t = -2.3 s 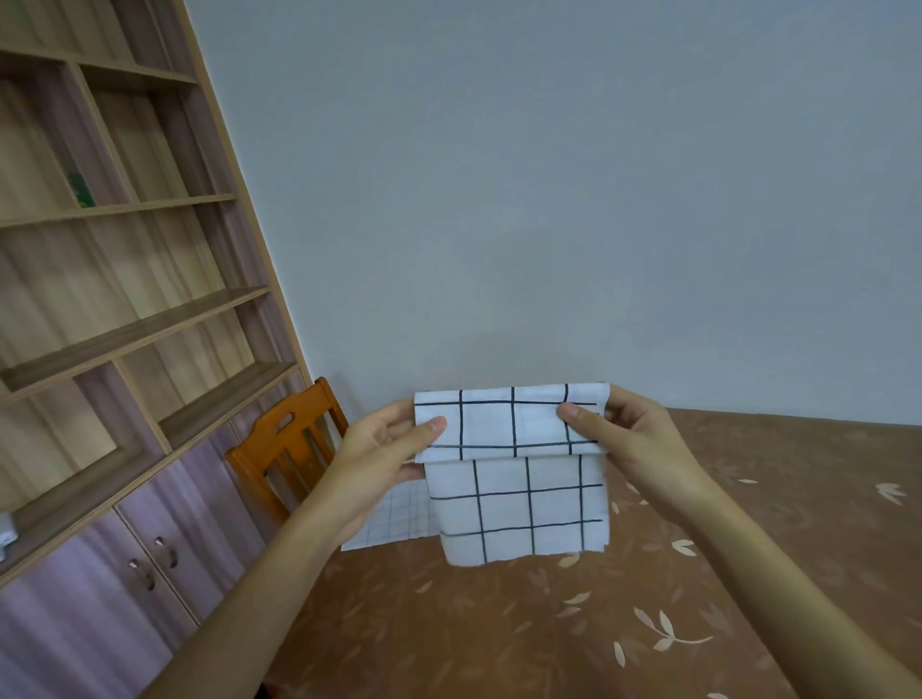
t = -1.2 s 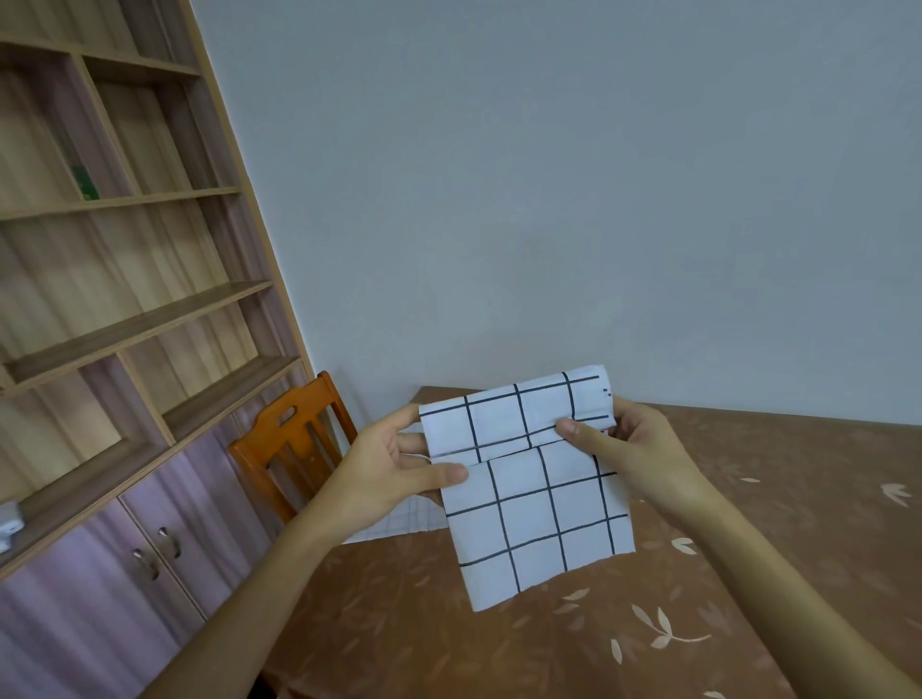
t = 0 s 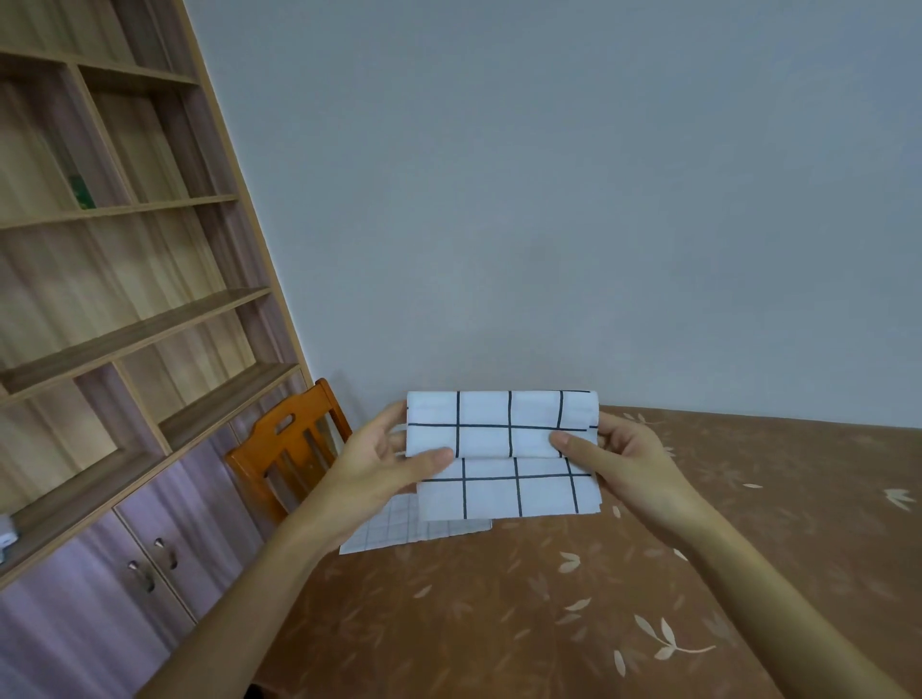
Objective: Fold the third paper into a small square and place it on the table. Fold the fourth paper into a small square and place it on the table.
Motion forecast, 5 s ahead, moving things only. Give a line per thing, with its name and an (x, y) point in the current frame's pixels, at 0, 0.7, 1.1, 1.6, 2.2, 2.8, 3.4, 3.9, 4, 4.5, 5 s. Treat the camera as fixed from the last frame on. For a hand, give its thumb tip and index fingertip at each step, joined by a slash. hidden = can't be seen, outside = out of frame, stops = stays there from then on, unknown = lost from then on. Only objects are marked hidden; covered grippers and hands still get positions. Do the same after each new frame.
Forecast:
white grid-patterned cloth: (504, 454) (510, 475) (506, 517) (520, 465) (523, 511) (507, 545) (488, 654) (489, 687) (485, 682) (483, 691) (492, 679)
left hand: (448, 456)/(444, 403) (430, 464)/(444, 454) (492, 511)/(508, 492) (512, 471)/(514, 470) (489, 479)/(512, 464) (496, 529)/(494, 497) (472, 662)/(471, 648) (481, 678)/(462, 669) (481, 688)/(466, 680) outside/(475, 672) (445, 697)/(449, 659)
right hand: (561, 437)/(546, 423) (582, 458)/(561, 444) (568, 465)/(542, 447) (533, 484)/(518, 469) (550, 478)/(533, 470) (519, 525)/(511, 528) (485, 660)/(489, 658) (505, 683)/(515, 669) (499, 659)/(505, 657) outside/(503, 685) (495, 672)/(477, 629)

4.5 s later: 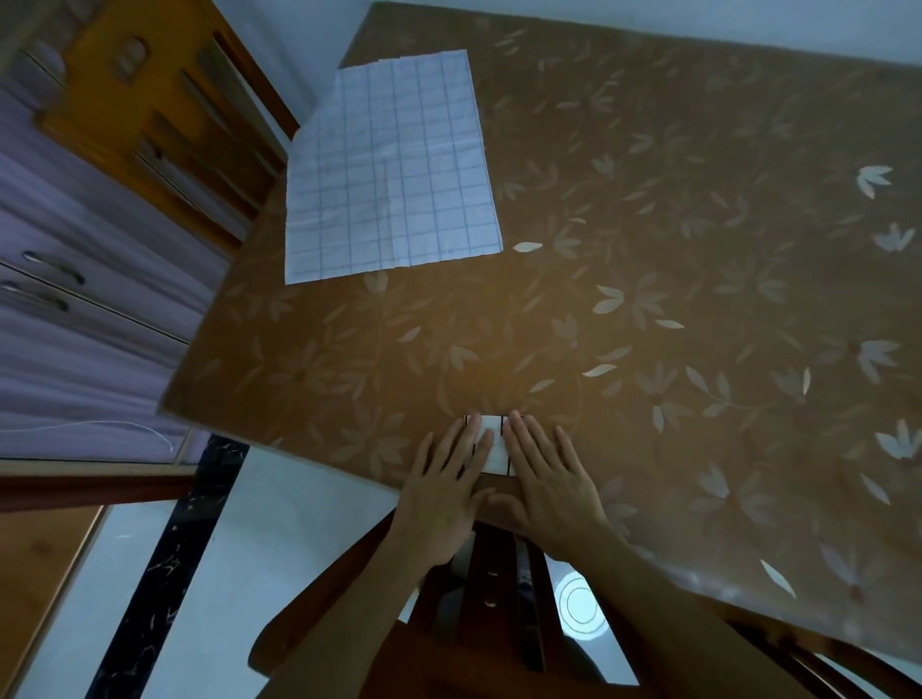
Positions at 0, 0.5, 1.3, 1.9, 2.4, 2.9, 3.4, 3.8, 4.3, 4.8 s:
white grid-patterned cloth: (392, 170) (392, 170) (392, 170) (392, 170) (392, 170) (392, 170) (392, 170) (378, 141) (299, 34) (279, 112)
left hand: (490, 483)/(483, 428) (454, 485)/(456, 439) (102, 430)/(118, 389) (40, 344)/(60, 313) (208, 233)/(225, 209) (311, 235)/(328, 214) (325, 241)/(332, 228) (309, 135)/(309, 137) outside outside
right hand: (490, 490)/(514, 435) (520, 462)/(495, 408) (177, 412)/(194, 367) (108, 313)/(128, 283) (249, 203)/(270, 188) (334, 205)/(354, 198) (346, 225)/(361, 220) (340, 163)/(355, 213) (285, 0)/(342, 64) outside

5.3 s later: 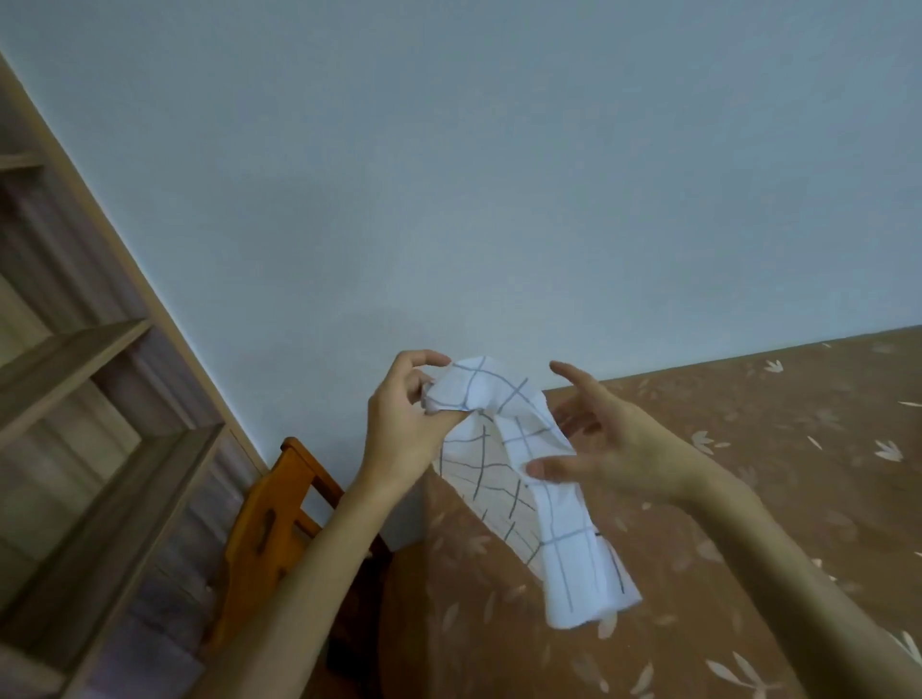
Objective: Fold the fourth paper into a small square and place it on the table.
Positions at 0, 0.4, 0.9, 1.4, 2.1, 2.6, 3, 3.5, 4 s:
white grid-patterned cloth: (519, 476) (471, 441) (496, 478) (500, 498) (553, 521) (537, 484) (555, 500) (530, 489) (508, 460)
left hand: (477, 403)/(450, 366) (470, 417)/(436, 349) (474, 377)/(443, 379) (435, 387)/(392, 404) (513, 387)/(516, 396) (494, 373)/(474, 354) (491, 404)/(491, 393) (455, 386)/(453, 376) (431, 387)/(437, 368)
right hand: (530, 467)/(539, 371) (604, 406)/(612, 427) (574, 390)/(581, 407) (626, 359)/(629, 362) (527, 408)/(532, 415) (561, 411)/(552, 368) (589, 379)/(599, 325) (570, 374)/(580, 403) (565, 373)/(598, 412)

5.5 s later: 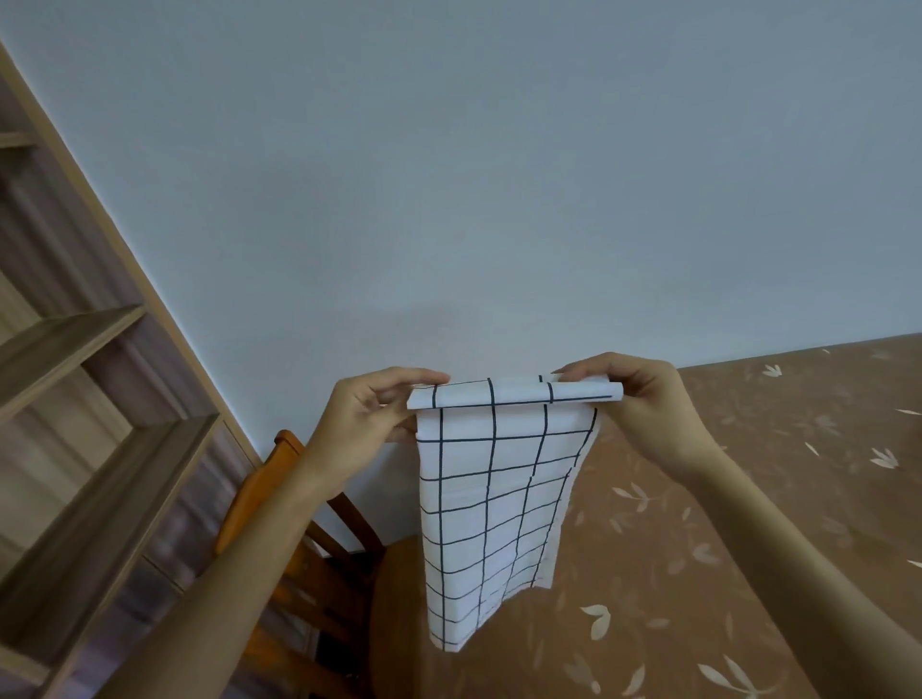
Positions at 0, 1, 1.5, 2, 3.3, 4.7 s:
white grid-patterned cloth: (498, 490) (518, 476) (487, 496) (474, 479) (502, 484) (492, 438)
left hand: (418, 400)/(442, 379) (434, 421)/(443, 390) (392, 398)/(430, 401) (424, 402)/(417, 366) (432, 417)/(441, 387) (421, 405)/(432, 378)
right hand: (583, 395)/(564, 385) (548, 389)/(548, 402) (582, 402)/(558, 404) (559, 389)/(550, 371) (564, 393)/(548, 381) (549, 387)/(538, 376)

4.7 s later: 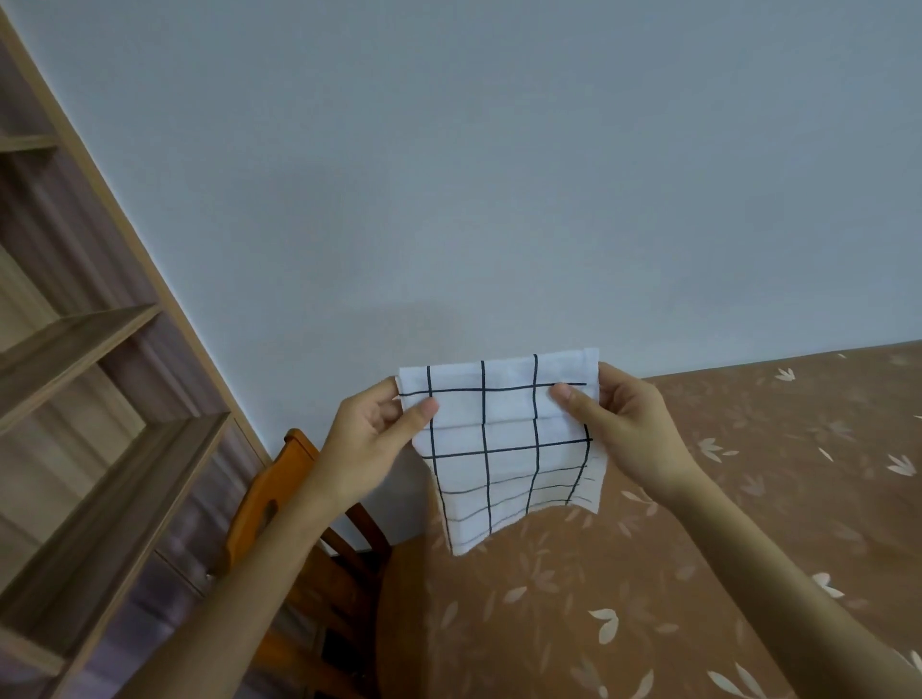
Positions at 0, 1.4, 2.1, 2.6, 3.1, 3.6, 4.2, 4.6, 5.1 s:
white grid-patterned cloth: (503, 440) (497, 461) (523, 471) (512, 446) (517, 441) (494, 436) (474, 444) stops
left hand: (432, 406)/(442, 379) (429, 414)/(416, 374) (409, 398)/(454, 425) (449, 456)/(453, 400) (506, 451)/(511, 426) (492, 429)/(504, 415) (473, 423)/(489, 421) (478, 421)/(493, 414) (472, 425)/(485, 414)
right hand: (560, 389)/(549, 378) (555, 420)/(548, 395) (589, 419)/(564, 413) (561, 409)/(549, 409) (534, 439)/(520, 427) (514, 444)/(493, 434) (526, 489)/(519, 452) (525, 486)/(539, 479) (535, 479)/(539, 478)

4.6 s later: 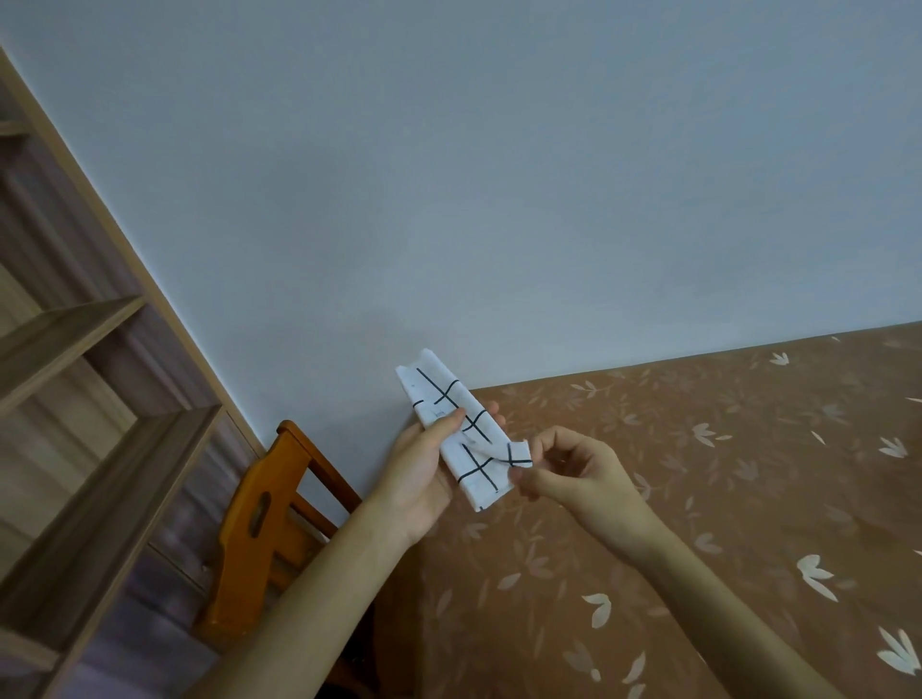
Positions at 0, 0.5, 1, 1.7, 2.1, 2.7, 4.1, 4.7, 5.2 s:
white grid-patterned cloth: (461, 429) (456, 432) (481, 433) (516, 470) (518, 500) (499, 475) (519, 506) (502, 530) (470, 533)
left hand: (465, 410)/(482, 403) (459, 415)/(473, 404) (482, 415)/(500, 411) (501, 454)/(508, 430) (484, 446)/(501, 475) (495, 475)/(479, 443) (519, 486)/(514, 487) (507, 546)/(504, 537) (466, 544)/(450, 561)
right hand: (513, 475)/(527, 469) (523, 469)/(526, 468) (530, 445)/(526, 435) (534, 463)/(518, 437) (557, 459)/(539, 476) (525, 480)/(529, 474) (538, 483)/(550, 510) (509, 500)/(509, 500) (467, 513)/(471, 510)

